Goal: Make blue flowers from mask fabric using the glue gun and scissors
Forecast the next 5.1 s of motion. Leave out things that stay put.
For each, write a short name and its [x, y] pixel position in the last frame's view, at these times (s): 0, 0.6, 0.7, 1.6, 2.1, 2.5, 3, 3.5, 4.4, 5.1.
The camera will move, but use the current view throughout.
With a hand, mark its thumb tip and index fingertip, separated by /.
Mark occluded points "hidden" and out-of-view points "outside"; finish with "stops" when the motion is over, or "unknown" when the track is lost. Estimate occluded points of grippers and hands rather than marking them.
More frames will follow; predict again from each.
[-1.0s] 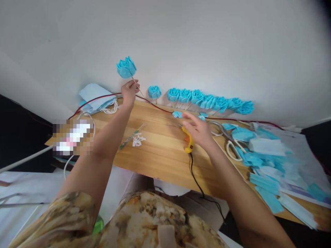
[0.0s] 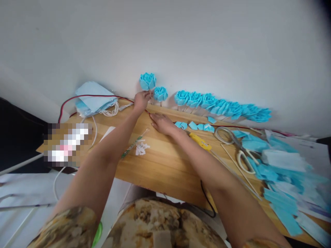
blue fabric rose on a stick: [148, 81] [143, 83] [144, 84] [145, 86] stops
red and black cable: [148, 112] [146, 111] [155, 114] stops
right hand: [152, 124]/[149, 116] [153, 121]/[149, 115] [156, 109]/[152, 105] [149, 90]/[145, 82] [150, 91]/[145, 79] [172, 80]/[167, 71] [193, 100]/[188, 90] [242, 153]/[233, 141] [247, 187]/[241, 176] [206, 161]/[197, 153]

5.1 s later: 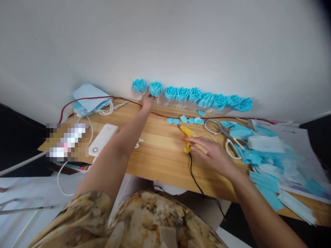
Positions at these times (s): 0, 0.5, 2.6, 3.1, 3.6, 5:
left hand: [153, 98]/[155, 96] [148, 100]/[148, 98] unknown
right hand: [192, 147]/[185, 141] [168, 129]/[162, 124] [216, 171]/[209, 162] [225, 180]/[219, 171] [225, 180]/[216, 170] [225, 110]/[227, 93]

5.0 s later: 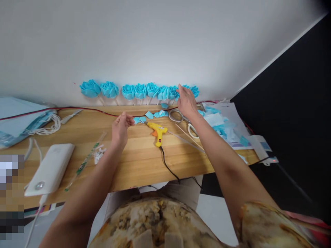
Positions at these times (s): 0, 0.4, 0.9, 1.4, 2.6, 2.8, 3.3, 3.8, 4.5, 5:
left hand: [125, 111]/[131, 118] [122, 109]/[129, 116] [122, 109]/[130, 115] [123, 110]/[129, 112] [168, 106]/[174, 98] [168, 107]/[173, 100] [175, 130]/[184, 130] [162, 157]/[174, 156] [154, 153]/[148, 160] [139, 123]/[142, 122]
right hand: [180, 99]/[178, 84] [170, 96]/[166, 82] [154, 93]/[149, 79] [135, 95]/[127, 84] [176, 98]/[176, 99] [175, 97]/[176, 93] [173, 98]/[174, 95] [176, 94]/[177, 91] [188, 145]/[183, 139] [154, 145]/[154, 136]

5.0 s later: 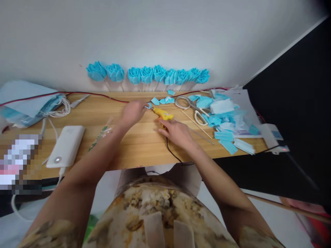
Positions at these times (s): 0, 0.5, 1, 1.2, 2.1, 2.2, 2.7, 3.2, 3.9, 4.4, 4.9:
yellow glue gun: [164, 116] [188, 129] stops
small blue fabric petal: [148, 106] [148, 105] [147, 105] [143, 98] [152, 103] [150, 98] [146, 98] stops
small blue fabric petal: [169, 100] [169, 100] [169, 100] [168, 100] [157, 101] [158, 94] [158, 97] stops
small blue fabric petal: [171, 92] [171, 92] [171, 92] [171, 92] [171, 92] [171, 92] [170, 92] hidden hidden [169, 93] [162, 93]
left hand: [145, 109]/[148, 108] [146, 107]/[147, 106] [143, 105]/[145, 107] [140, 99]/[142, 100] [148, 100]/[150, 102] [147, 98]/[149, 98] [136, 93]/[140, 90] [136, 99]/[141, 95] [154, 128]/[153, 133] stops
right hand: [160, 130]/[160, 122] [179, 142]/[182, 136] [182, 121]/[182, 115] [172, 105]/[172, 100] [158, 102]/[155, 100] [157, 97]/[155, 93] [175, 93]/[175, 94] [172, 94]/[172, 95] [160, 96]/[159, 94] [172, 94]/[171, 93] [163, 94]/[163, 90]

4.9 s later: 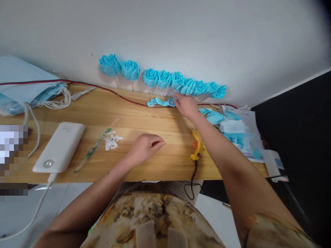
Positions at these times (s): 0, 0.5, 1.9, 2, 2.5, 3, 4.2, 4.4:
small blue fabric petal: [155, 102] [155, 102] [153, 102] [153, 102] hidden hidden [138, 94] [138, 97]
small blue fabric petal: [159, 101] [159, 101] hidden hidden hidden hidden [144, 95] [143, 96]
small blue fabric petal: [171, 103] [171, 103] [165, 106] [165, 105] [164, 105] hidden hidden hidden
small blue fabric petal: [175, 101] hidden hidden hidden hidden hidden [182, 104] [182, 104]
left hand: [163, 142]/[163, 148] [164, 135]/[162, 141] unknown
right hand: [176, 102]/[175, 97] [179, 103]/[176, 102] [169, 105]/[166, 97] [169, 102]/[165, 97] [168, 101]/[163, 101] [170, 104]/[168, 103] [147, 95]/[143, 93] [149, 95]/[144, 94]

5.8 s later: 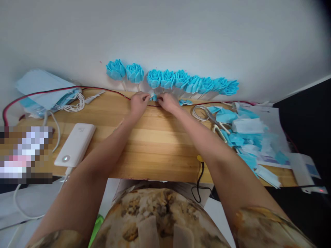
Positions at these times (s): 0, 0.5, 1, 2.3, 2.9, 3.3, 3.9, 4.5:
yellow glue gun: [200, 158] [200, 158] [200, 158] [200, 158] [200, 158] [200, 158] [200, 158] [205, 142]
small blue fabric petal: [154, 98] hidden hidden hidden [162, 101] stops
small blue fabric petal: [188, 103] [179, 103] [177, 101] stops
left hand: [148, 96]/[151, 97] [163, 100]/[162, 104] [162, 98]/[166, 100] [169, 100]/[171, 102] [175, 104]/[177, 106] [180, 115]/[180, 117] [137, 166]/[146, 165] [144, 166]/[147, 164]
right hand: [161, 99]/[158, 99] [185, 101]/[181, 99] [180, 102]/[178, 101] [189, 98]/[183, 96] [189, 102]/[186, 101] unknown

